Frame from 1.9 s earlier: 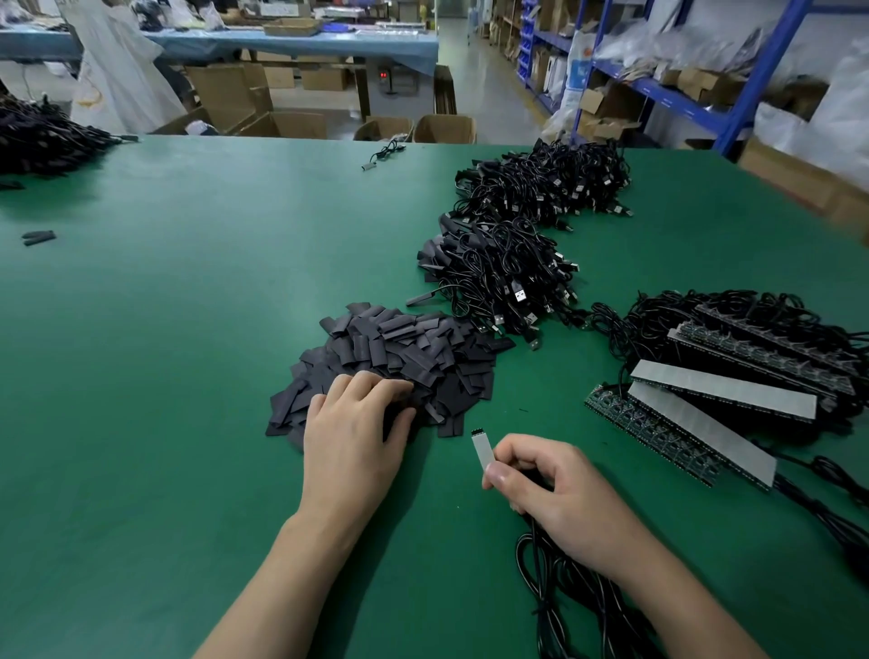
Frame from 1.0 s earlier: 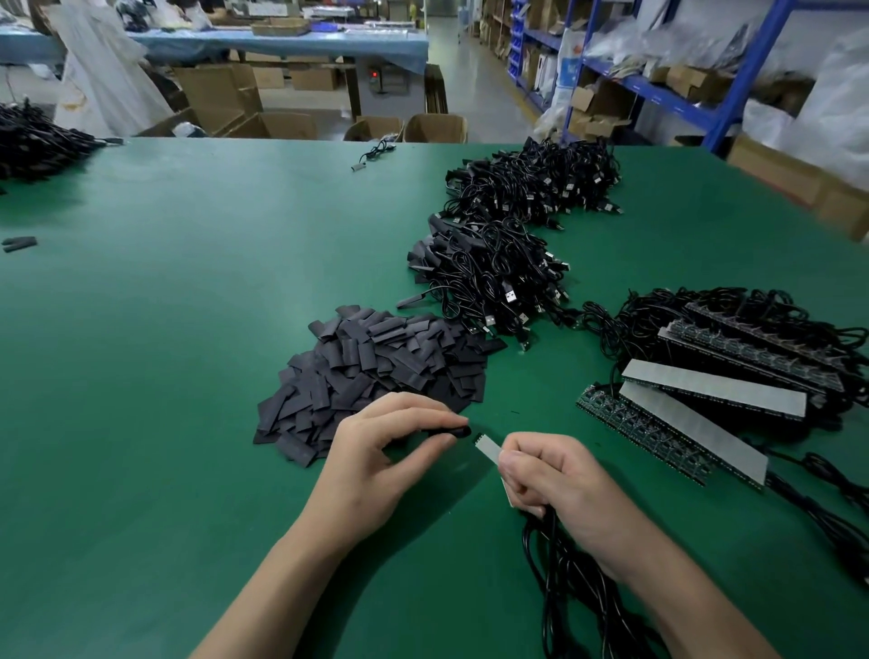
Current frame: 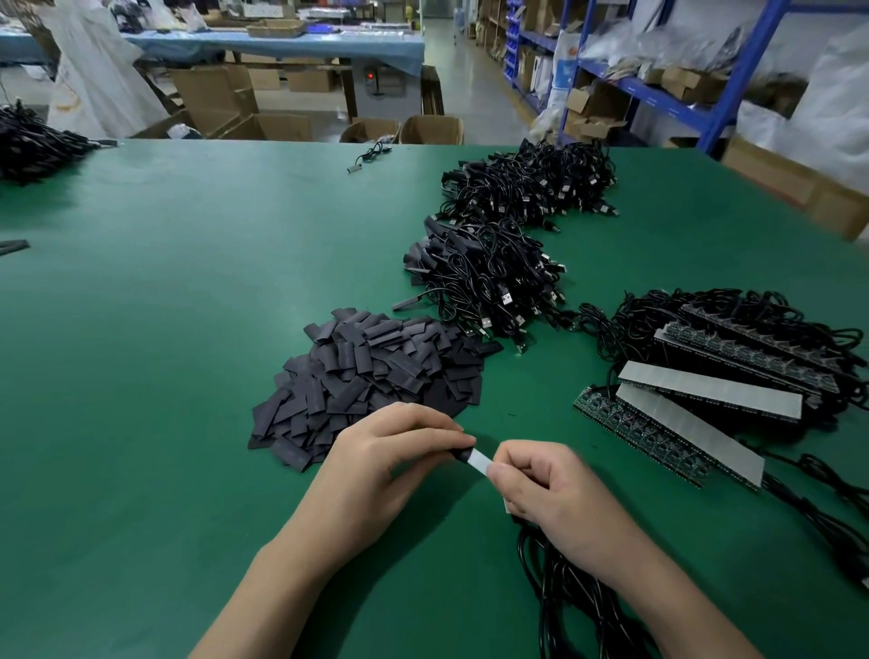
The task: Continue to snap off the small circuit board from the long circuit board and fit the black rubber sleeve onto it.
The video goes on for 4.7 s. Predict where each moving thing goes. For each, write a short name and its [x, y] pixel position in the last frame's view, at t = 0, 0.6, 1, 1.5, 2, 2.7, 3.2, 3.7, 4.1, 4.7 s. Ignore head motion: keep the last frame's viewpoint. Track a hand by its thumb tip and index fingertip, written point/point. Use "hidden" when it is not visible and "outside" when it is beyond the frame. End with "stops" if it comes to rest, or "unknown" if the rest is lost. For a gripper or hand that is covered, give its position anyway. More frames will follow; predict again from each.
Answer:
black rubber sleeve: [459, 452] [457, 461] [462, 468] [464, 454] [471, 435] [471, 439] [460, 461] [460, 471] [463, 478] [455, 461]
black USB cable with small circuit board: [539, 560] [533, 562] [535, 563] [528, 558] [521, 558] [530, 561] [540, 566] [543, 566] [548, 568] [554, 578]
left hand: [448, 445]/[467, 434] [457, 461]/[462, 441] [461, 465]/[465, 449] [465, 456]/[466, 422] [486, 464]/[458, 412] [469, 451]/[452, 413] [469, 466]/[464, 443] [474, 478]/[469, 459] [473, 478]/[470, 461] [480, 469]/[472, 464]
right hand: [489, 469]/[512, 502] [482, 470]/[484, 471] [479, 471]/[485, 471] [484, 462]/[476, 465] [481, 454]/[475, 468] [485, 459]/[493, 483] [487, 466]/[487, 488] [481, 471]/[487, 493] [484, 476]/[490, 493] [493, 456]/[498, 450]

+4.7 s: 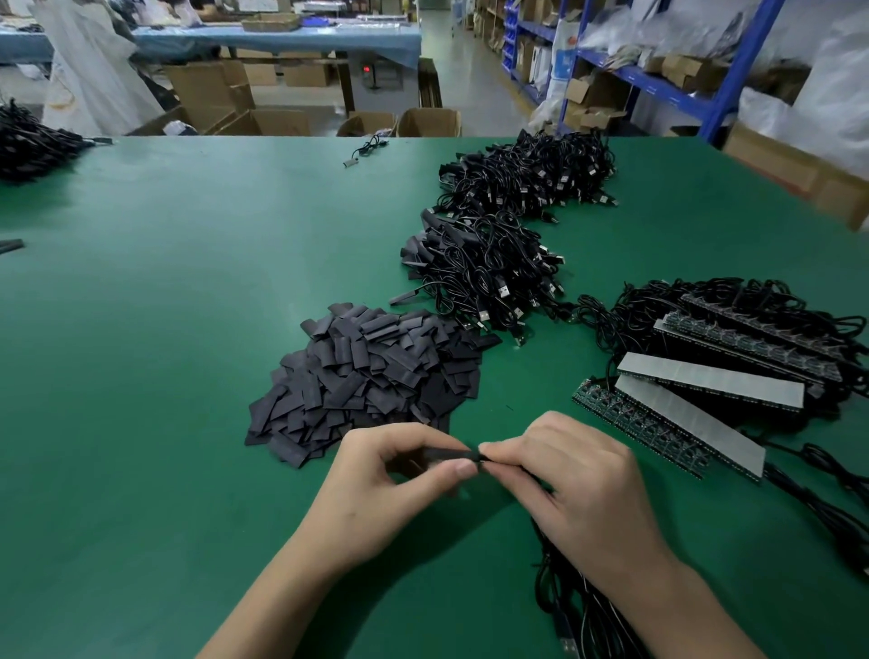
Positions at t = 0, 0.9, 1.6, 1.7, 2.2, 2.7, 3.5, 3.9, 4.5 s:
black rubber sleeve: [451, 455] [453, 456] [464, 432] [465, 433] [468, 433] [469, 432] [477, 434] [478, 434] [449, 422]
black USB cable with small circuit board: [551, 571] [556, 572] [527, 548] [527, 546] [514, 543] [518, 545] [540, 544] [542, 547] [507, 535]
left hand: [476, 462]/[468, 458] [475, 459]/[472, 441] [454, 432]/[444, 411] [451, 429]/[441, 414] [456, 438]/[445, 424] [453, 432]/[451, 411] [456, 432]/[467, 410] [461, 435]/[463, 405] [432, 416]/[431, 401]
right hand: [490, 450]/[495, 444] [487, 452]/[493, 449] [484, 444]/[479, 461] [485, 443]/[479, 457] [476, 447]/[487, 462] [472, 449]/[489, 465] [480, 453]/[494, 481] [493, 452]/[496, 479] [479, 465]/[459, 461]

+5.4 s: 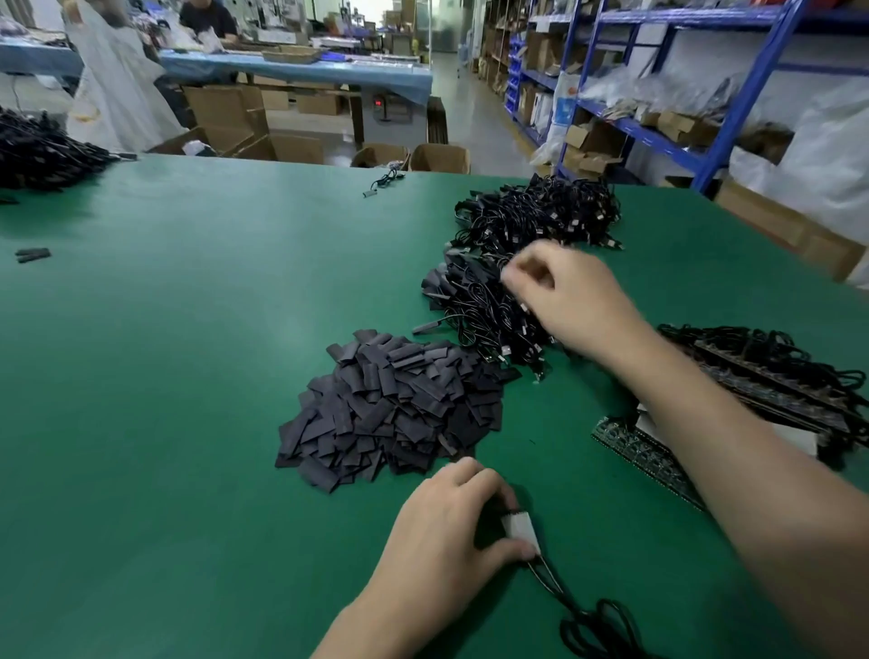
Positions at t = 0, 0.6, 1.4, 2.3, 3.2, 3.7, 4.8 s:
black USB cable with small circuit board: [597, 622] [599, 601] [589, 604] [595, 593] [601, 474] [569, 547] [597, 602]
black USB cable with small circuit board: [577, 630] [581, 601] [573, 604] [575, 529] [535, 551] [558, 487] hidden
left hand: [542, 540]/[513, 504] [512, 494]/[512, 499] [503, 495]/[513, 500] [475, 446]/[476, 446] [481, 455]/[477, 448] [478, 442]/[484, 429] [517, 498]/[507, 477]
right hand: [503, 271]/[508, 281] [510, 492]/[517, 515] [504, 488]/[504, 518] [518, 544]/[516, 532] [551, 455]/[542, 429] [541, 469]/[522, 494] [526, 484]/[533, 509]

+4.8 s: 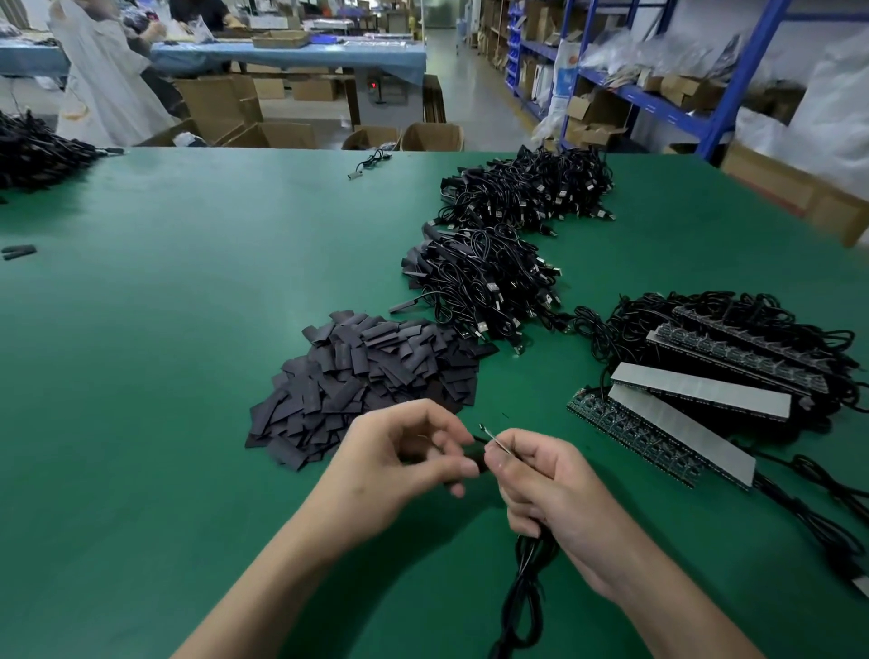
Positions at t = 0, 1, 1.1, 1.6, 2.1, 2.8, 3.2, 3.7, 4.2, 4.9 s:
black USB cable with small circuit board: [530, 564] [527, 570] [528, 569] [531, 567] [527, 575] [523, 574] [514, 572] [516, 573] [523, 572] [533, 569]
black rubber sleeve: [472, 458] [461, 461] [461, 462] [469, 457] [472, 471] [477, 466] [484, 465] [484, 467] [477, 462] [448, 464]
left hand: [473, 468]/[464, 447] [475, 466]/[475, 446] [477, 467]/[477, 445] [479, 474]/[476, 440] [485, 484]/[479, 457] [493, 478]/[487, 447] [494, 482]/[489, 454] [490, 478]/[490, 448] [485, 473]/[481, 449] [460, 463]/[452, 455]
right hand: [481, 453]/[488, 478] [480, 462]/[476, 475] [480, 462]/[476, 473] [484, 458]/[491, 473] [472, 470]/[467, 484] [478, 469]/[452, 476] [490, 466]/[462, 470] [486, 471]/[469, 473] [491, 449]/[463, 458] [481, 461]/[489, 496]

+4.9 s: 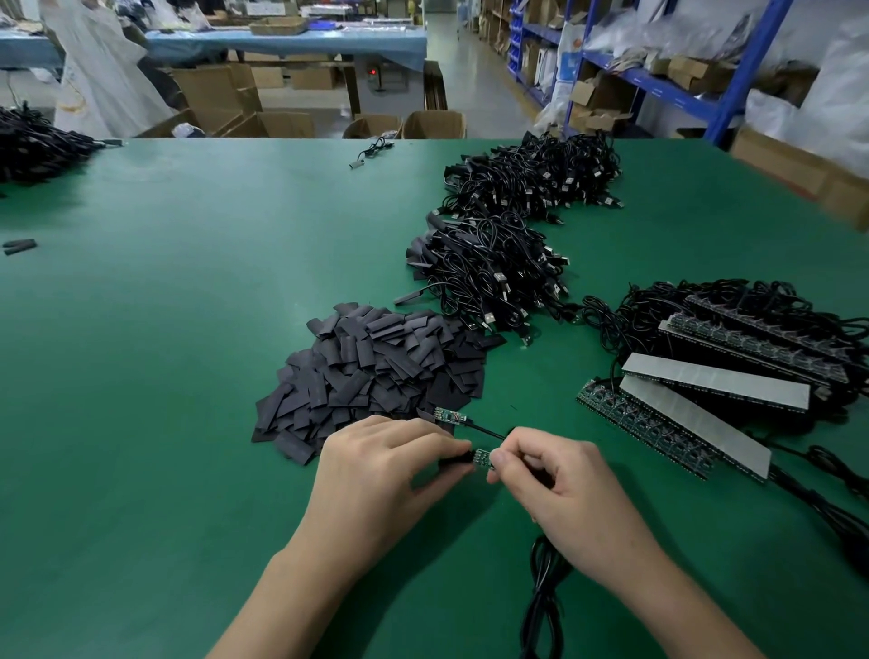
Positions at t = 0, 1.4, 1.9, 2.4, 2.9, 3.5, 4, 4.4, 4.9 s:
black USB cable with small circuit board: [546, 564] [565, 576] [570, 586] [575, 573] [578, 574] [563, 561] [568, 567] [565, 557] [575, 560]
black rubber sleeve: [458, 458] [469, 478] [469, 486] [462, 480] [460, 469] [456, 466] [468, 484] [467, 479] [458, 474]
left hand: [470, 458]/[461, 449] [475, 481]/[474, 472] [484, 490]/[480, 482] [485, 493]/[491, 467] [480, 482]/[474, 455] [477, 476]/[470, 456] [488, 491]/[482, 471] [488, 488]/[482, 467] [487, 486]/[478, 464]
right hand: [491, 455]/[500, 491] [490, 470]/[501, 502] [485, 476]/[505, 508] [491, 461]/[491, 493] [494, 463]/[496, 499] [500, 469]/[508, 489] [498, 480]/[489, 493] [498, 477]/[490, 494] [495, 470]/[492, 490]

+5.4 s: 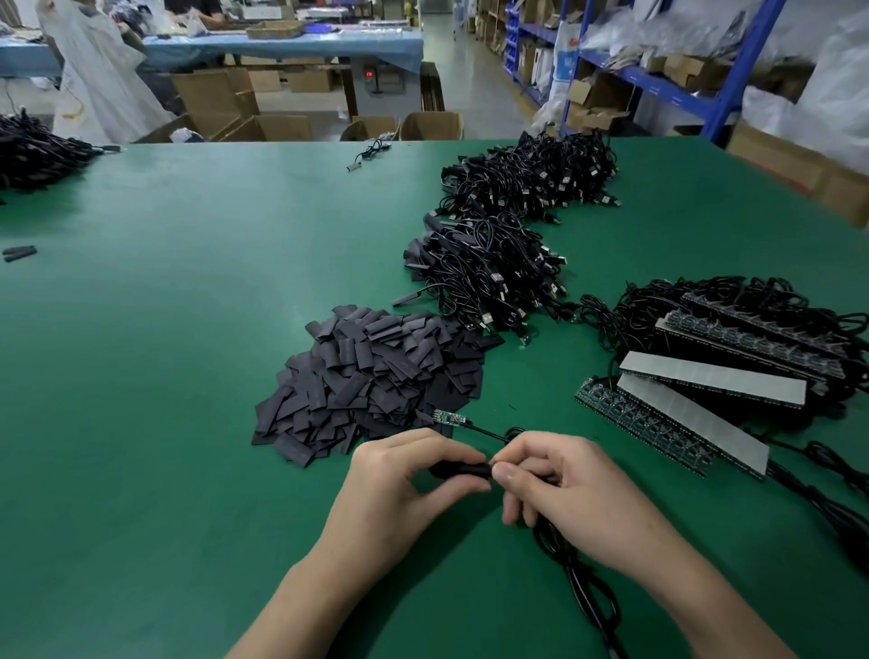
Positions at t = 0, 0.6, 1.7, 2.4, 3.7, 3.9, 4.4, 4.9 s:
black USB cable with small circuit board: [563, 550] [534, 538] [581, 396] hidden hidden hidden hidden hidden
black USB cable with small circuit board: [513, 435] [513, 435] [513, 435] [507, 445] [505, 445] [509, 436] [513, 441] [508, 454]
black rubber sleeve: [462, 470] [472, 429] [530, 286] hidden hidden hidden hidden hidden
black rubber sleeve: hidden hidden hidden hidden [449, 455] [438, 437] [435, 431] [433, 447]
left hand: [485, 480]/[478, 459] [484, 455]/[457, 405] [448, 423]/[439, 380] [402, 418]/[393, 382] [449, 447]/[458, 435] [446, 441]/[443, 419] [448, 449]/[435, 429] [452, 452]/[441, 440]
right hand: [492, 465]/[488, 474] [494, 451]/[487, 476] [549, 299]/[545, 334] [446, 420]/[453, 411] [449, 447]/[451, 460] [466, 428]/[474, 445] [470, 429]/[489, 460] [464, 441]/[488, 466]

